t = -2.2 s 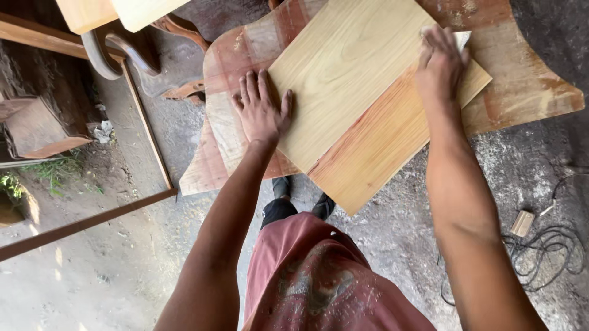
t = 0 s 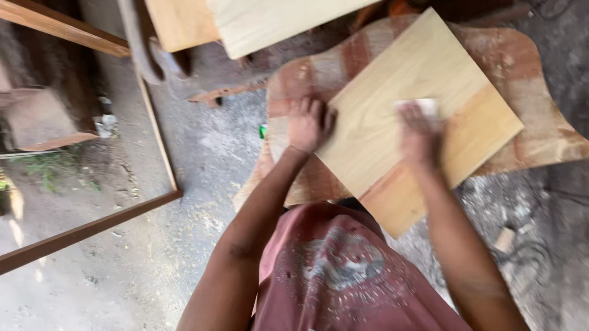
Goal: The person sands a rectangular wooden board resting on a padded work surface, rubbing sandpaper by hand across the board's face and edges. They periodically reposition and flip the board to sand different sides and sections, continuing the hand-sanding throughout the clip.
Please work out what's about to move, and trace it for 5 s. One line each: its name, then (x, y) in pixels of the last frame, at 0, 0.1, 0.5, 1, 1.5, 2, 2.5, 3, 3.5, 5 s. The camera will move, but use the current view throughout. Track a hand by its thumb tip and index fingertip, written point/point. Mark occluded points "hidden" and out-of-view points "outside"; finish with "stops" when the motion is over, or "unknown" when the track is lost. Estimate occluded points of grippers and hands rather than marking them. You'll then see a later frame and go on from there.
two-tone rectangular wooden board: (419, 122) (416, 122) (413, 145) (413, 145) (413, 145) (413, 145) (417, 152) (410, 148) (397, 147) (397, 147)
maroon sandpaper with white backing: (419, 110) (458, 113) (362, 177) (387, 137) (389, 139) (382, 142) (364, 105) (356, 82) (417, 106) (477, 54)
pale cream wooden board: (285, 18) (285, 18) (285, 18) (285, 18) outside outside outside outside outside hidden
left hand: (328, 115)/(316, 114) (328, 121)/(315, 118) (344, 166)/(341, 145) (350, 107)/(339, 61) outside (375, 140)/(370, 136) (357, 130)/(370, 102) (362, 109)/(371, 81) (413, 125)/(420, 98) (486, 69)/(477, 40)
right hand: (398, 130)/(391, 117) (431, 115)/(430, 105) (377, 159)/(376, 158) (400, 121)/(402, 121) (403, 123)/(405, 121) (409, 130)/(406, 133) (406, 123)/(424, 111) (435, 171)/(447, 157) (576, 145)/(586, 131) unknown

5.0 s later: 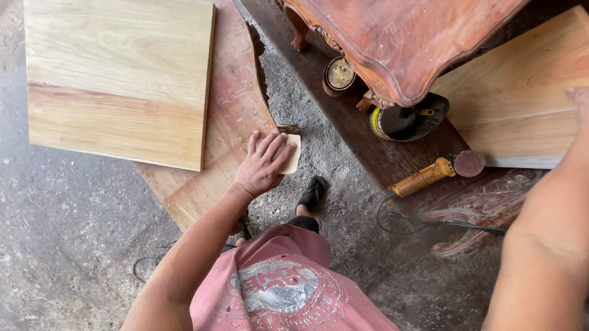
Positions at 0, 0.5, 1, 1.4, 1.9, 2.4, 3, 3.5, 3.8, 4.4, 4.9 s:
two-tone rectangular wooden board: (120, 78) (120, 78) (120, 78) (120, 78) (120, 78) (120, 78) (120, 78) (120, 78) (127, 88) (74, 26) (135, 66)
maroon sandpaper with white backing: (287, 154) (290, 149) (294, 143) (230, 172) (65, 176) (16, 110) outside outside outside outside outside
orange wooden board with whitish edge strip: hidden hidden hidden (318, 229) outside outside outside outside hidden hidden hidden
left hand: (283, 172)/(293, 143) (286, 165)/(295, 138) (292, 165)/(297, 142) (228, 192)/(225, 173) (74, 191)/(71, 175) (22, 126)/(23, 111) outside outside outside outside outside

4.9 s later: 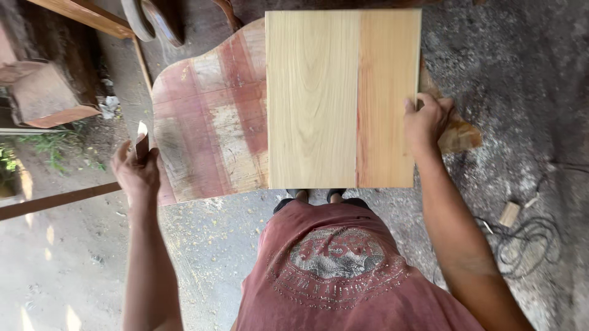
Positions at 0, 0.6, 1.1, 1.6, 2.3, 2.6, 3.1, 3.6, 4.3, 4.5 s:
two-tone rectangular wooden board: (342, 99) (346, 105) (339, 105) (340, 104) (341, 103) (343, 100) (341, 106) (359, 115) (356, 124) (325, 127)
maroon sandpaper with white backing: (142, 143) (362, 171) (390, 135) (390, 140) (405, 30) (397, 147) (372, 199) (433, 209) (459, 227) (441, 221)
left hand: (168, 151)/(157, 143) (342, 174)/(336, 153) (325, 93)/(309, 59) (318, 93)/(303, 61) (315, 93)/(300, 61) (316, 92)/(300, 62) (322, 104)/(302, 73) (348, 164)/(366, 138) (272, 102)/(271, 92) (247, 111)/(245, 115)
right hand: (406, 101)/(417, 97) (377, 166)/(369, 155) (373, 121)/(378, 108) (372, 132)/(374, 117) (390, 53)/(392, 31) (380, 143)/(379, 127) (367, 204)/(364, 192) (434, 218)/(437, 206) (453, 226)/(457, 215) (429, 220)/(433, 209)

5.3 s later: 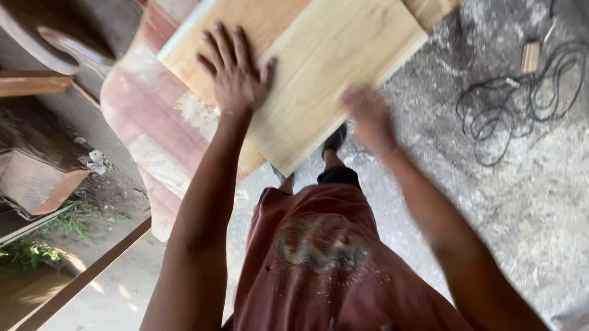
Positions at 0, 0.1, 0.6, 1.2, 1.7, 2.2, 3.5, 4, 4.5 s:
two-tone rectangular wooden board: (294, 55) (289, 54) (298, 52) (294, 56) (297, 60) (286, 70) (272, 62) (263, 76) (265, 85)
maroon sandpaper with white backing: (354, 99) (413, 40) (394, 83) (395, 78) (405, 61) (385, 68) (340, 114) (357, 18) outside
left hand: (267, 61)/(228, 30) (269, 59)/(230, 27) (271, 59)/(230, 25) (270, 63)/(225, 25) (274, 62)/(225, 24) (273, 59)/(227, 27) (256, 166)/(266, 141) (256, 84)/(216, 58) (264, 85)/(225, 60)
right hand: (354, 109)/(341, 102) (386, 73)/(383, 56) (377, 91)/(381, 73) (394, 67)/(386, 59) (383, 70)/(384, 66) (358, 101)/(364, 81) (337, 116)/(335, 100) (338, 14)/outside outside

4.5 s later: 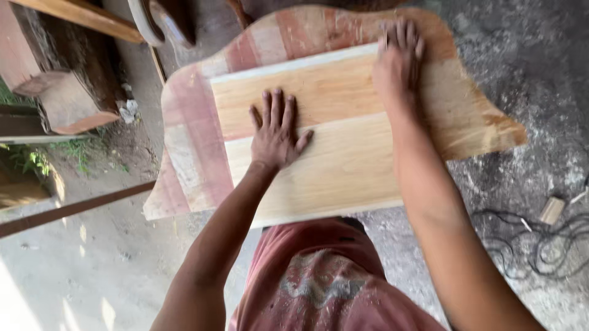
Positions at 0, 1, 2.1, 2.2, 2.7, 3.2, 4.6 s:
two-tone rectangular wooden board: (308, 133) (332, 122) (386, 163) (393, 160) (397, 148) (376, 95) (364, 123)
maroon sandpaper with white backing: (398, 35) (441, 110) (377, 190) (463, 223) outside (501, 135) (385, 163)
left hand: (307, 133)/(286, 98) (270, 113)/(239, 115) (292, 140)/(270, 121) (298, 136)/(271, 118) (295, 129)/(279, 113) (271, 150)/(272, 126) (278, 146)/(253, 130)
right hand: (389, 61)/(392, 45) (437, 96)/(428, 99) (343, 184)/(320, 163) (383, 179)/(368, 149) (569, 203)/(588, 170) (531, 121)/(515, 100) (373, 165)/(377, 155)

